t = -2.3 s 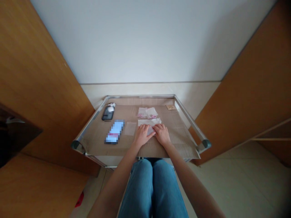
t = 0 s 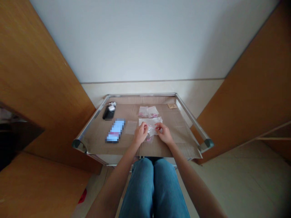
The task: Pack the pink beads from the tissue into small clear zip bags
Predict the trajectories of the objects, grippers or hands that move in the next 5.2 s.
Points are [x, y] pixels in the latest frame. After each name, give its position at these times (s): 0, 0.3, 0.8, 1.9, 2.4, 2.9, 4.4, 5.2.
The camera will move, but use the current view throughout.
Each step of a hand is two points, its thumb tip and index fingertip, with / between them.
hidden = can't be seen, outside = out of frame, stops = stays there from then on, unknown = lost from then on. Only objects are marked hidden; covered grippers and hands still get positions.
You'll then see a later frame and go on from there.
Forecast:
small clear zip bag: [150, 134] [150, 135] [150, 136] [151, 138] [151, 138] [151, 138] [150, 129] [144, 111]
left hand: [147, 126]/[147, 127] [148, 127]/[148, 128] [149, 128]/[149, 129] [151, 131]/[152, 132] [152, 131]/[153, 132] [152, 131]/[153, 132] [143, 125]/[145, 125] [142, 122]/[142, 120]
right hand: [157, 129]/[155, 126] [156, 130]/[155, 125] [155, 130]/[154, 125] [155, 131]/[153, 125] [155, 131]/[153, 127] [155, 131]/[152, 128] [154, 130]/[156, 123] [144, 106]/[142, 105]

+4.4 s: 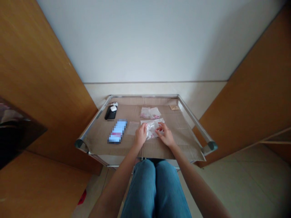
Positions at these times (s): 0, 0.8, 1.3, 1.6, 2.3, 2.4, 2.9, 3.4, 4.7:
small clear zip bag: [152, 130] [147, 113] [152, 112] [155, 113] stops
left hand: [146, 126]/[148, 126] [144, 123]/[144, 121] [145, 124]/[146, 123] [141, 126]/[141, 125] [133, 135]/[138, 131] [134, 133]/[138, 129] [146, 134]/[141, 127] [142, 131]/[140, 126] [141, 130]/[139, 125]
right hand: [157, 131]/[158, 124] [146, 107]/[144, 106] [150, 114]/[149, 113] [162, 132]/[162, 131] [166, 138]/[166, 138] [166, 138]/[166, 137] [164, 138]/[164, 137] [163, 138]/[163, 135] [165, 132]/[164, 130]

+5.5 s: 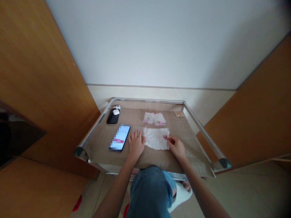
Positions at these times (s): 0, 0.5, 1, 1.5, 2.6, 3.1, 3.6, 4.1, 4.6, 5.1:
small clear zip bag: [138, 131] [140, 131] [145, 133] [151, 136] [153, 137] stops
bunch of pink beads: [165, 137] [165, 137] [165, 137] [165, 135] [161, 135] stops
left hand: [144, 138]/[141, 132] [148, 137]/[149, 126] [153, 136]/[150, 124] [154, 139]/[151, 129] [159, 140]/[156, 130] stops
right hand: [169, 141]/[167, 140] [169, 141]/[167, 140] [169, 137]/[169, 135] [167, 131]/[166, 127] [165, 136]/[169, 128] [167, 135]/[166, 133] [163, 136]/[164, 137] [160, 132]/[159, 133] [163, 134]/[163, 134] [159, 136]/[158, 136]

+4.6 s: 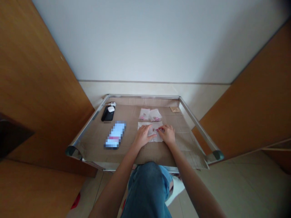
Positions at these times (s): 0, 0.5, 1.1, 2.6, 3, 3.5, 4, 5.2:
right hand: [159, 130]/[159, 129] [155, 131]/[154, 131] [157, 131]/[158, 131] [158, 129]/[158, 129] [156, 130]/[155, 128] stops

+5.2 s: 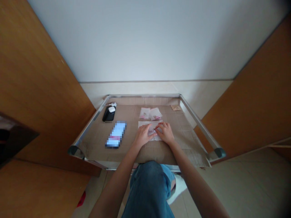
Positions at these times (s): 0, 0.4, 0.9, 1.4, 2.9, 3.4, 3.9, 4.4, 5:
small clear zip bag: [151, 131] [152, 131] [151, 131] [151, 134] [153, 134] stops
bunch of pink beads: [154, 130] [154, 130] [153, 131] [152, 131] [152, 133] [153, 135] stops
left hand: [156, 134]/[153, 125] [156, 134]/[152, 125] [155, 134]/[152, 125] [153, 130]/[151, 124] [148, 129]/[150, 130] [151, 132]/[153, 130] [151, 132]/[155, 131] [150, 130]/[151, 131] [150, 130]/[151, 131]

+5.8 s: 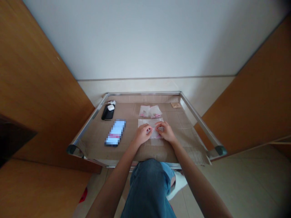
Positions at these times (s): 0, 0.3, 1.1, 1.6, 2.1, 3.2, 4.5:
small clear zip bag: [154, 134] [154, 134] [154, 135] [154, 135] [154, 135] [153, 132] [146, 110]
bunch of pink beads: [155, 135] [155, 136] [156, 136] [155, 137] [155, 137] [154, 135] [145, 114]
left hand: [152, 130]/[152, 131] [152, 130]/[153, 132] [153, 130]/[154, 132] [152, 131]/[154, 131] [153, 131]/[154, 132] [149, 128]/[150, 125] [143, 110]/[144, 104]
right hand: [157, 129]/[155, 125] [157, 129]/[154, 125] [156, 130]/[154, 127] [156, 130]/[155, 127] [155, 130]/[155, 128] [157, 127]/[158, 125] [160, 122]/[159, 122]

